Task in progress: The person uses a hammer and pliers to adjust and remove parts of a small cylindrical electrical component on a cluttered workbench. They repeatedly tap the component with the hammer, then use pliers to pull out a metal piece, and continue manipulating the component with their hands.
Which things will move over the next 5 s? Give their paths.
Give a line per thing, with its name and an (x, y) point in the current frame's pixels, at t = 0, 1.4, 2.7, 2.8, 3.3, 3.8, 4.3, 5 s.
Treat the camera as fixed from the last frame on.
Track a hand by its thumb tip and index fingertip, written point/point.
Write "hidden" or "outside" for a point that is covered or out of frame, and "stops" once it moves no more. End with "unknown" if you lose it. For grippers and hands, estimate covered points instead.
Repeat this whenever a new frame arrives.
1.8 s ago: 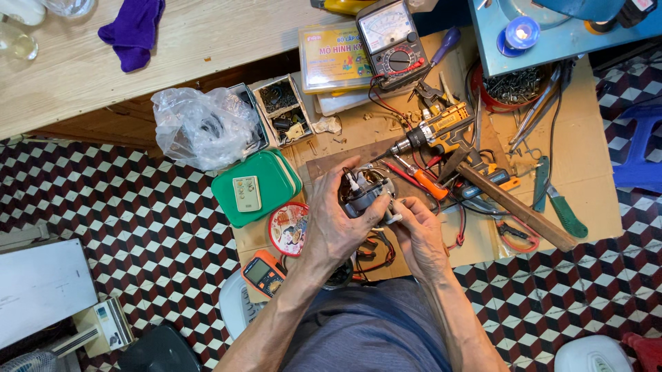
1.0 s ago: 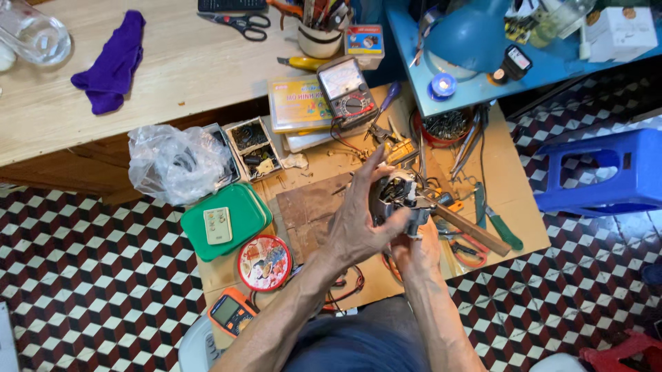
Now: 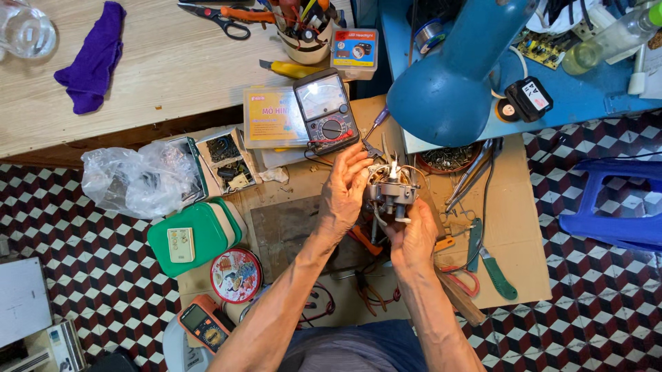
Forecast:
small cylindrical electric motor with shaft: (392, 190) (274, 323) (274, 276) (276, 276) (275, 280) (277, 278) (271, 286) (275, 284)
left hand: (365, 173)/(360, 148) outside/(265, 335) (270, 305)/(278, 267) (273, 303)/(281, 267) (274, 305)/(280, 270) (275, 303)/(285, 268) (273, 303)/(284, 267) (280, 299)/(287, 263)
right hand: (413, 202)/(408, 197) (321, 270)/(309, 268) (301, 281)/(291, 273) (302, 281)/(291, 272) (306, 279)/(295, 274) (305, 280)/(296, 274) (333, 281)/(334, 270) (298, 287)/(298, 274)

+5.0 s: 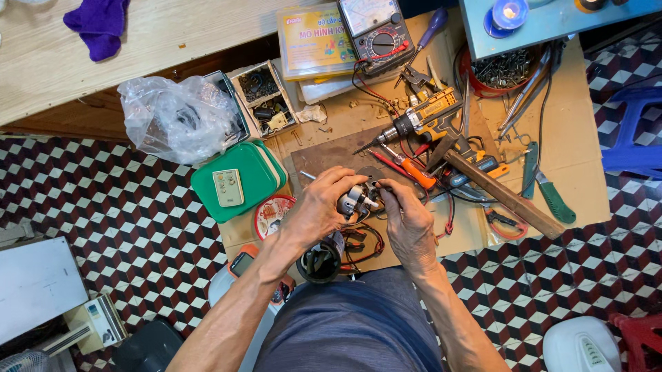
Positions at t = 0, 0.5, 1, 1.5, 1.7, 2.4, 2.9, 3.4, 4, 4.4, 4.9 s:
left hand: (356, 216)/(364, 177) (361, 225)/(364, 177) (369, 209)/(370, 175) (372, 205)/(367, 184) (374, 207)/(366, 186) (377, 200)/(367, 186) (374, 204)/(368, 191) (376, 202)/(368, 189) (369, 201)/(367, 185) (374, 199)/(366, 187) (372, 200)/(371, 184)
right hand: (383, 195)/(383, 181) (375, 199)/(373, 185) (379, 200)/(375, 181) (379, 199)/(374, 181) (379, 199)/(373, 180) (382, 200)/(376, 180) (379, 200)/(373, 182) (386, 199)/(381, 184) (373, 192)/(376, 186) (432, 186)/(435, 175) (464, 173)/(472, 158)

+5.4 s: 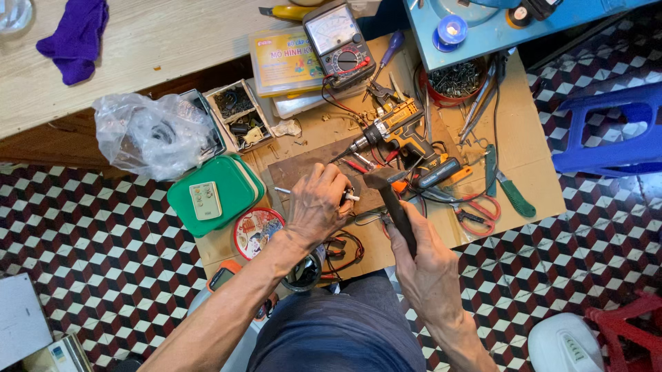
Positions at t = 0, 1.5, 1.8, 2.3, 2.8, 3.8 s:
hammer with wooden handle: (401, 224) (369, 218) (362, 219) (363, 215) (364, 214) (401, 209)
right hand: (391, 230)/(403, 201) (354, 188)/(357, 192) (354, 187)/(352, 190) (353, 188)/(351, 183) (357, 187)/(352, 182) (337, 230)/(358, 176)

